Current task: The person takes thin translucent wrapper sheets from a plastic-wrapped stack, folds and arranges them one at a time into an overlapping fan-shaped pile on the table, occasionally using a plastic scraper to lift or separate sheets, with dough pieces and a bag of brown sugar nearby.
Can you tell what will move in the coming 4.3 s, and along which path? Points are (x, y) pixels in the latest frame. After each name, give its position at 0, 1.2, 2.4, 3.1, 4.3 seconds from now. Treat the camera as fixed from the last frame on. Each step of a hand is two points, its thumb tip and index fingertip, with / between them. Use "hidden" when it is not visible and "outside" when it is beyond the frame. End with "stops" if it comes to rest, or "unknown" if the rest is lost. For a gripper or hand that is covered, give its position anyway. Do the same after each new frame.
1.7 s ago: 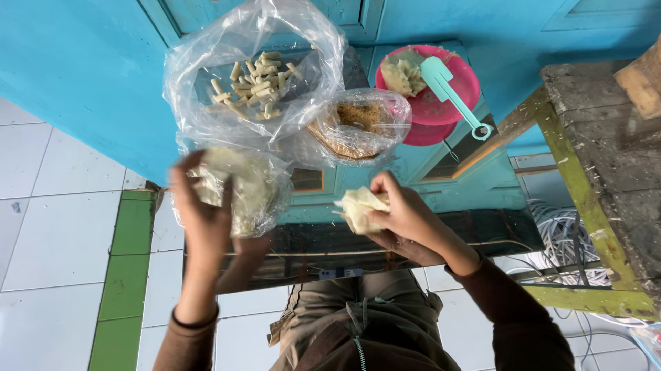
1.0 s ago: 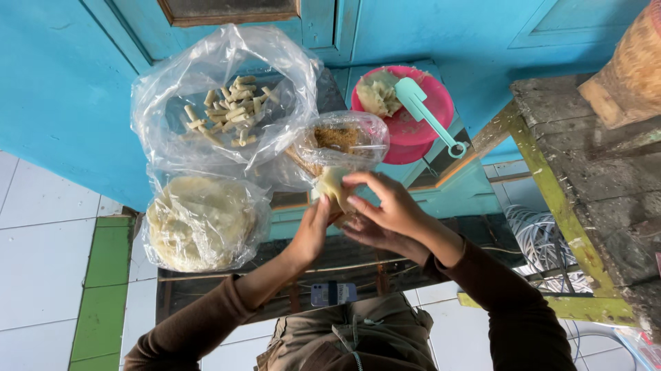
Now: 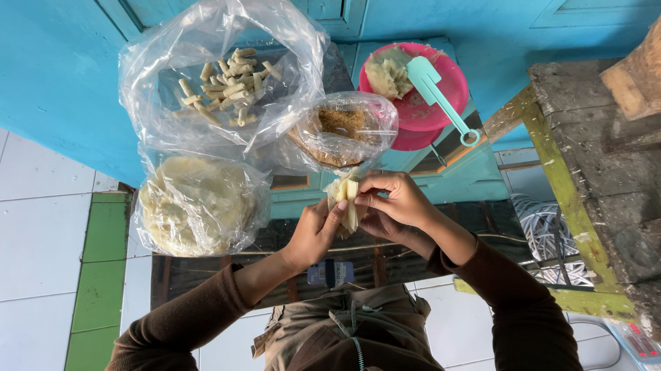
bundle of cut wrapper sheets: (345, 197) (307, 177) (312, 188) (300, 182) (302, 174)
translucent wrapper sheet: hidden hidden (334, 189) (347, 179) (345, 168)
left hand: (345, 204)/(344, 212) (291, 166)/(306, 168) (310, 182)/(316, 174) (293, 178)/(299, 170) (297, 173)/(300, 160)
right hand: (357, 202)/(357, 196) (355, 158)/(356, 153) (341, 187)/(335, 186) (354, 168)/(360, 159) (344, 197)/(344, 194)

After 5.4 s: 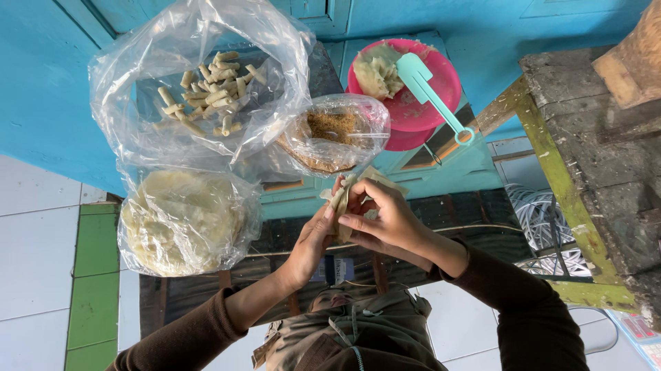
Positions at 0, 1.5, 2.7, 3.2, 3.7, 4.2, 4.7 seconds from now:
bundle of cut wrapper sheets: (342, 204) (322, 203) (318, 213) (316, 216) (312, 218) (301, 221) (290, 224)
translucent wrapper sheet: hidden hidden hidden hidden hidden (329, 209) (344, 204)
left hand: (325, 211)/(342, 195) (330, 219)/(318, 183) (331, 232)/(322, 196) (324, 225)/(323, 205) (325, 231)/(311, 189) (309, 226)/(294, 190) (306, 221)/(291, 199)
right hand: (344, 219)/(349, 205) (346, 215)/(340, 207) (333, 225)/(339, 209) (335, 220)/(336, 214) (335, 220)/(334, 213) (340, 208)/(342, 181) (354, 204)/(358, 197)

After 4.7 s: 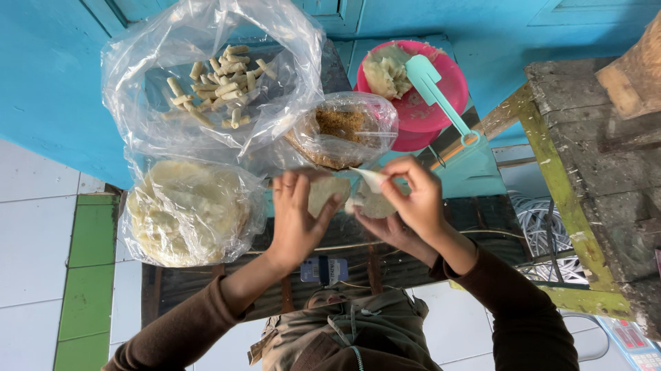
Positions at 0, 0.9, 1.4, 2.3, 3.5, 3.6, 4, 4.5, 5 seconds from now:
bundle of cut wrapper sheets: (326, 194) (320, 183) (320, 183) (320, 183) (320, 183) (320, 183) (320, 183) (314, 210) (336, 240)
translucent wrapper sheet: (372, 181) (356, 210) (357, 185) (360, 203) (381, 204) (381, 204) (370, 213) stops
translucent wrapper sheet: hidden hidden hidden hidden hidden hidden (432, 177) (438, 202) (438, 202)
left hand: (335, 196)/(322, 174) (349, 216)/(350, 207) (321, 202)/(319, 200) (357, 211)/(353, 176) (374, 209)/(366, 196) (376, 211)/(366, 196) (318, 181)/(294, 167) (311, 201)/(299, 186) (336, 227)/(339, 220)
right hand: (381, 182)/(386, 174) (361, 204)/(363, 199) (397, 151)/(387, 155) (375, 206)/(372, 195) (392, 208)/(407, 205) (390, 208)/(406, 204) (421, 175)/(429, 170) (377, 221)/(379, 205) (355, 237)/(358, 222)

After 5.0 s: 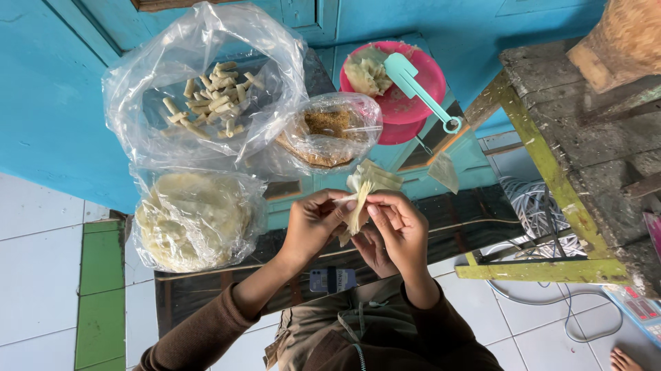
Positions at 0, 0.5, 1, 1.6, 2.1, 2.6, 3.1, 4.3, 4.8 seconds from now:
bundle of cut wrapper sheets: (357, 208) (356, 213) (308, 202) (307, 214) (312, 218) (324, 227) (321, 233) (304, 224) (307, 223)
translucent wrapper sheet: hidden hidden (400, 202) (366, 216) (359, 219) (359, 219) (359, 219) (359, 219) hidden
translucent wrapper sheet: hidden hidden hidden hidden hidden hidden hidden (390, 207) (364, 230)
left hand: (352, 205)/(354, 200) (356, 222)/(349, 208) (304, 191)/(290, 184) (307, 199)/(294, 191) (316, 207)/(302, 200) (334, 228)/(317, 214) (330, 233)/(308, 222) (304, 210)/(284, 196) (309, 208)/(288, 197)
right hand: (371, 211)/(371, 198) (373, 215)/(384, 206) (400, 192)/(399, 186) (379, 208)/(385, 193) (373, 211)/(377, 202) (343, 229)/(346, 220) (341, 237)/(344, 225) (411, 204)/(411, 197) (372, 223)/(380, 210)

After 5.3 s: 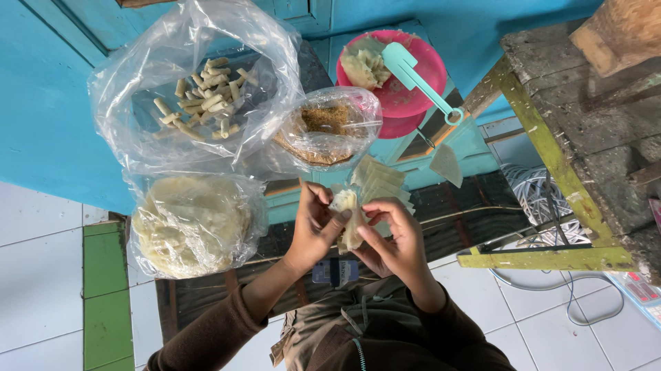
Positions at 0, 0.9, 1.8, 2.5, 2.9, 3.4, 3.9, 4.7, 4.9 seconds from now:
bundle of cut wrapper sheets: (347, 213) (339, 218) (354, 211) (351, 211) (353, 211) (341, 210) (343, 216) (320, 209) (321, 211)
translucent wrapper sheet: (355, 225) (448, 177) (453, 175) (453, 175) (453, 175) (453, 175) hidden hidden hidden
translucent wrapper sheet: hidden hidden hidden hidden hidden (372, 198) (448, 173) stops
left hand: (348, 212)/(327, 201) (329, 207)/(314, 196) (354, 207)/(334, 199) (357, 214)/(333, 201) (352, 216)/(329, 203) (342, 211)/(317, 199) (342, 213)/(319, 197) (316, 201)/(299, 187) (318, 204)/(300, 190)
right hand: (361, 229)/(368, 209) (460, 160)/(461, 155) (368, 214)/(368, 203) (370, 212)/(369, 203) (371, 207)/(368, 200) (401, 191)/(393, 188) (454, 164)/(468, 152) (384, 224)/(384, 215) (387, 226)/(388, 218)

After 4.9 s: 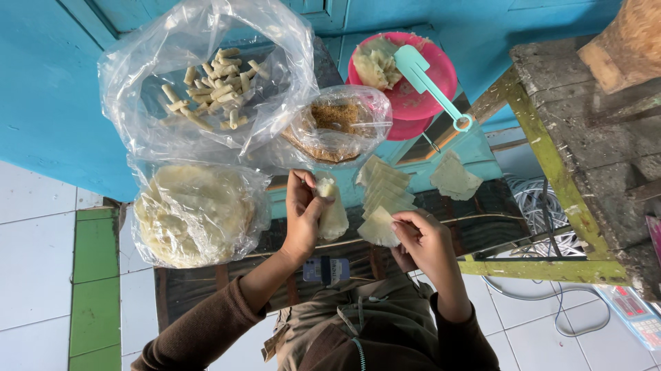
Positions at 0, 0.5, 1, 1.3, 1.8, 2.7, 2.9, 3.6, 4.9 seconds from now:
bundle of cut wrapper sheets: (329, 208) (334, 214) (361, 219) (364, 217) (362, 217) (355, 220) (343, 208) (349, 211) (362, 209)
translucent wrapper sheet: hidden hidden hidden hidden hidden (406, 211) (424, 216) (387, 234) (379, 235)
left hand: (327, 201)/(311, 186) (334, 205)/(317, 189) (363, 216)/(345, 197) (362, 215)/(344, 196) (360, 213)/(339, 197) (348, 207)/(327, 191) (336, 195)/(315, 182) (348, 200)/(325, 185) (362, 212)/(342, 190)
right hand: (394, 227)/(395, 219) (398, 224)/(406, 207) (372, 226)/(377, 211) (376, 222)/(380, 209) (373, 222)/(377, 209) (429, 203)/(428, 198) (435, 209)/(434, 204) (401, 223)/(401, 219) (376, 215)/(377, 204)

